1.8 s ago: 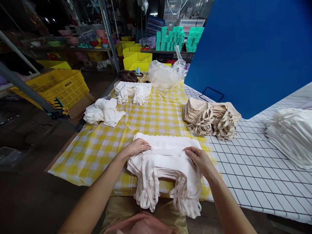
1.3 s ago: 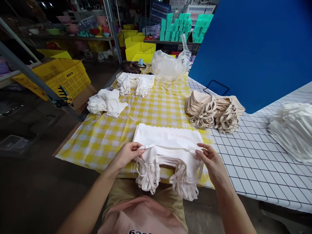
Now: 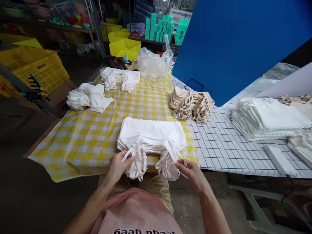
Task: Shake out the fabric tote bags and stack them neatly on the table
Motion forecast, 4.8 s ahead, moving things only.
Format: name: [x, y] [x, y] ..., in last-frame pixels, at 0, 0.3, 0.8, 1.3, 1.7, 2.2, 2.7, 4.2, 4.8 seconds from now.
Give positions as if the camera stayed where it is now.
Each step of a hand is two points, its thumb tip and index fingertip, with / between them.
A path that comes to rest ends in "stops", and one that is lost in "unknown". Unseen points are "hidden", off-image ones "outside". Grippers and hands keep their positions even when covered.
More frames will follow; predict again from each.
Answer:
white fabric piece with straps: [153, 133] [152, 134] [152, 133] [152, 132] [151, 132] [159, 114] [158, 112] [159, 63] [151, 73]
left hand: [134, 157]/[131, 159] [133, 161]/[131, 165] [128, 123]/[126, 121] [128, 120]/[127, 118] [128, 120]/[128, 120] [127, 96]/[123, 96] [120, 106]/[124, 108] [108, 28]/[110, 33] [112, 51]/[111, 56]
right hand: [175, 162]/[177, 167] [182, 160]/[181, 161] [179, 127]/[181, 128] [181, 127]/[180, 127] [176, 126]/[178, 128] [190, 104]/[189, 104] [192, 121]/[192, 122] [211, 43]/[210, 47] [187, 57]/[188, 60]

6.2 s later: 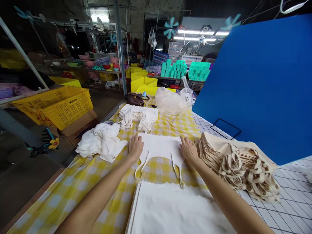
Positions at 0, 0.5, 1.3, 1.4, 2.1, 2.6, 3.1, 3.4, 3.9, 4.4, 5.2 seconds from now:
white fabric piece with straps: [178, 211] [178, 211] [179, 211] [180, 212] [180, 207] [179, 205] [179, 206] [180, 212] [179, 215] [179, 213] [180, 207]
left hand: [142, 144]/[141, 140] [139, 174]/[139, 173] outside outside [164, 227]/[164, 231] [161, 224]/[161, 226] outside outside outside outside [144, 199]/[140, 194]
right hand: [182, 145]/[181, 139] [188, 179]/[190, 182] outside outside outside outside outside outside outside outside [239, 233]/[235, 226]

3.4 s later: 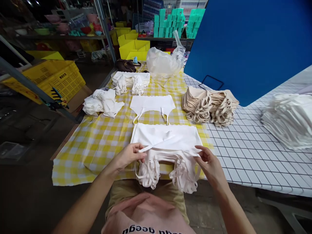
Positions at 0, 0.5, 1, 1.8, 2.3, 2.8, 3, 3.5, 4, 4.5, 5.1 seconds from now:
white fabric piece with straps: [167, 138] [165, 139] [165, 139] [168, 139] [167, 140] [168, 140] [169, 138] [177, 108] [167, 146] [165, 152] [166, 98]
left hand: [148, 155]/[145, 154] [147, 162]/[144, 162] [147, 167]/[144, 168] [140, 129]/[138, 128] [139, 127]/[140, 127] [140, 124]/[140, 125] [136, 121]/[135, 123] [133, 90]/[132, 96] [127, 143]/[131, 144] [125, 163]/[129, 165] [116, 81]/[118, 88]
right hand: [194, 154]/[194, 148] [198, 167]/[197, 164] [193, 172]/[196, 179] [199, 136]/[199, 136] [194, 131]/[195, 133] [193, 129]/[195, 132] [198, 128]/[199, 129] [223, 94]/[221, 96] [210, 157]/[206, 157] [207, 168]/[203, 170] [215, 84]/[209, 89]

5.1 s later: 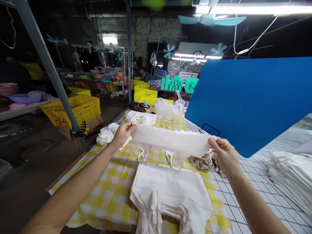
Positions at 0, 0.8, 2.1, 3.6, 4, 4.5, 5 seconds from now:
white fabric piece with straps: [171, 141] [160, 143] stops
left hand: [138, 126]/[136, 130] [141, 131]/[142, 134] [142, 131]/[141, 130] [138, 139]/[137, 141] [145, 138]/[143, 132] [148, 141]/[144, 136] [159, 191]/[160, 182]
right hand: [209, 139]/[205, 141] [177, 137]/[178, 142] [174, 136]/[176, 137] [176, 143]/[177, 145] [172, 139]/[173, 135] [172, 144]/[174, 140] [194, 193]/[194, 195]

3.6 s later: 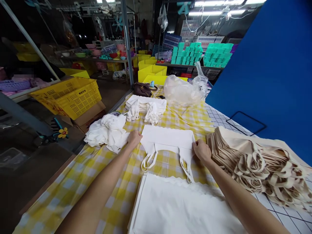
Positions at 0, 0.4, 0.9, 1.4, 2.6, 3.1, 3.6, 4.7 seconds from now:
white fabric piece with straps: [178, 208] [178, 208] [178, 208] [184, 211] [183, 203] [182, 196] [185, 207] [184, 209]
left hand: [141, 136]/[140, 138] [150, 135]/[147, 127] [154, 140]/[150, 131] outside/[173, 225] [161, 231]/[165, 231] [161, 207]/[165, 211] outside/[152, 231] outside
right hand: [194, 142]/[194, 144] [189, 137]/[190, 131] [189, 144]/[191, 138] outside outside outside outside outside

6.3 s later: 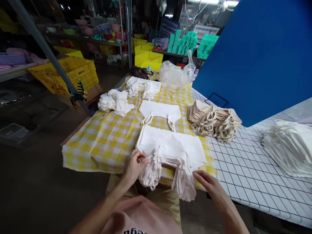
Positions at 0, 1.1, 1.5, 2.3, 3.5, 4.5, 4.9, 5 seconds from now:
white fabric piece with straps: [171, 145] [171, 143] [170, 142] [182, 99] [169, 104] [161, 111] stops
left hand: [147, 159]/[145, 158] [148, 125]/[148, 126] [149, 124]/[150, 125] [145, 83]/[148, 84] [141, 89]/[142, 91] [144, 100]/[143, 102] stops
right hand: [195, 172]/[197, 177] [201, 138]/[202, 143] [199, 138]/[201, 141] [222, 90]/[219, 96] [194, 92]/[194, 97] [178, 105]/[179, 108] stops

